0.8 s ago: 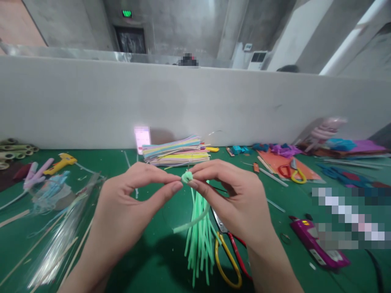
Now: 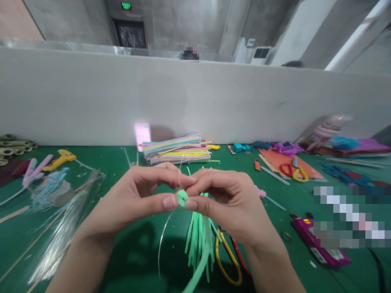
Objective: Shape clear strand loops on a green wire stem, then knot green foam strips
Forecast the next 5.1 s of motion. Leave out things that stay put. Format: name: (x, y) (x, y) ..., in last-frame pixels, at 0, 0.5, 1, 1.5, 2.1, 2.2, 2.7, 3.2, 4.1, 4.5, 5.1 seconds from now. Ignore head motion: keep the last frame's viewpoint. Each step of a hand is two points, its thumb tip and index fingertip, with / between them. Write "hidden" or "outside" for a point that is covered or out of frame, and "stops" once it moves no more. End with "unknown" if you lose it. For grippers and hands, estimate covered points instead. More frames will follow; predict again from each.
green foam strip knotted on a wire stem with clear strands: (182, 198) (173, 202) (163, 192) (166, 200) (166, 165) (162, 165) (170, 163) (167, 164) (172, 171) (168, 155) (163, 152)
left hand: (179, 194)/(191, 180) (175, 203)/(177, 198) (159, 196)/(162, 191) (165, 204)/(170, 201) (168, 162)/(178, 164) (167, 162)/(174, 165) (170, 161)/(184, 170) (171, 163)/(185, 165) (173, 175)/(194, 187) (169, 159)/(182, 170) (165, 153)/(174, 165)
right hand: (179, 205)/(185, 206) (173, 220)/(181, 203) (216, 240)/(192, 261) (241, 210)/(232, 206) (189, 99)/(183, 115) (183, 102)/(180, 117) (174, 117)/(176, 128) (183, 109)/(180, 107) (159, 159)/(155, 157) (229, 125)/(234, 115) (192, 173)/(177, 146)

